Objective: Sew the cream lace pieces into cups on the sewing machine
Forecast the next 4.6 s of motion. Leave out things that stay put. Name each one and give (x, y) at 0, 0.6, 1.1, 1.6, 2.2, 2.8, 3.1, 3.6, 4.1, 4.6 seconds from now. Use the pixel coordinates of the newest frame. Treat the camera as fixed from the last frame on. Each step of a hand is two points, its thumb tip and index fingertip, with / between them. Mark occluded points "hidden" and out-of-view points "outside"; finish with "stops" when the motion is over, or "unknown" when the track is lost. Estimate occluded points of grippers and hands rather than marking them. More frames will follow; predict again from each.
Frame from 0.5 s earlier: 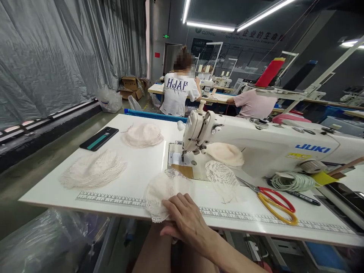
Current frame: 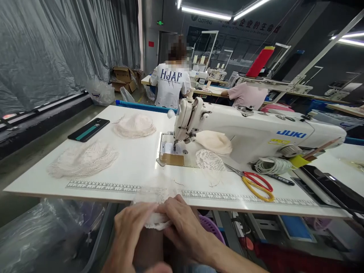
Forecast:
cream lace cup piece: (154, 209) (162, 272) outside outside outside (167, 272) (172, 272) (177, 261) (174, 266) (170, 264)
left hand: (156, 244)/(150, 210) outside outside outside outside outside outside (176, 254)/(171, 270) (180, 270)/outside outside/(174, 264)
right hand: (166, 224)/(156, 217) (170, 265)/outside outside outside (164, 265)/outside (176, 248)/(180, 271) (181, 265)/(182, 269) outside/(186, 270) outside/(184, 269) outside/(181, 270)

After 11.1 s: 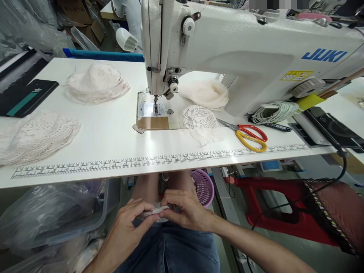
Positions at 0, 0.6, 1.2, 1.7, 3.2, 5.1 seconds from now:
cream lace cup piece: (156, 212) (153, 218) (151, 219) (148, 220) (140, 217) (141, 119)
left hand: (158, 213)/(157, 215) (150, 210)/(144, 221) (145, 213)/(136, 225) (142, 213)/(131, 226) (145, 240)/(151, 232) unknown
right hand: (159, 214)/(163, 213) (169, 232)/(167, 225) (166, 238)/(169, 225) (163, 234)/(162, 226) (165, 209)/(162, 216) (167, 121)/(161, 122)

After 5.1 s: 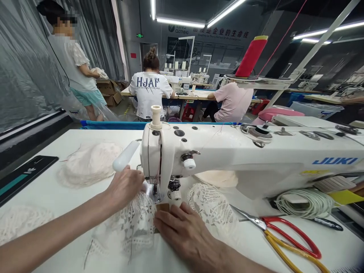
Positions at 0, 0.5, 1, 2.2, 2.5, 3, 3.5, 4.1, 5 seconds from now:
cream lace cup piece: (130, 224) (140, 214) (141, 208) (140, 192) (140, 189) (140, 186) (137, 198) outside hidden
right hand: (164, 226)/(157, 225) (163, 222)/(153, 214) (165, 221)/(153, 213) (164, 220)/(156, 216) (163, 221)/(154, 216) (162, 219)/(155, 212) (189, 194)/(189, 200) unknown

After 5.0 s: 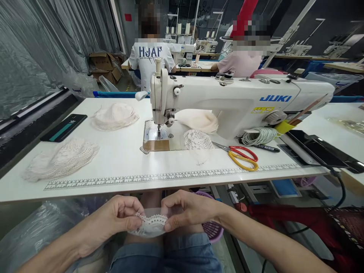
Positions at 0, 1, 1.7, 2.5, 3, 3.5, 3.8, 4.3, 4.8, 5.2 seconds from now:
cream lace cup piece: (150, 224) (164, 211) (170, 153) (170, 136) (165, 132) (164, 131) (163, 130) (162, 131) (149, 201) (160, 263)
right hand: (164, 235)/(166, 228) (179, 221)/(177, 216) (165, 146)/(168, 147) (173, 131)/(171, 135) (164, 148)/(164, 142) (162, 149)/(165, 142) (162, 147)/(163, 139) (165, 136)/(165, 138) (174, 221)/(172, 202) outside/(178, 266)

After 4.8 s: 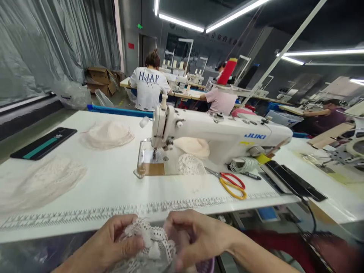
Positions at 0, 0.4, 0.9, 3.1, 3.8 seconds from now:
cream lace cup piece: (148, 246) outside outside (145, 253) hidden
cream lace cup piece: (192, 168) (192, 168) (192, 168) outside outside
left hand: (147, 238)/(155, 236) outside outside (144, 248)/(148, 244) outside/(154, 270)
right hand: outside/(172, 245) outside outside outside/(167, 270) (153, 271)/outside

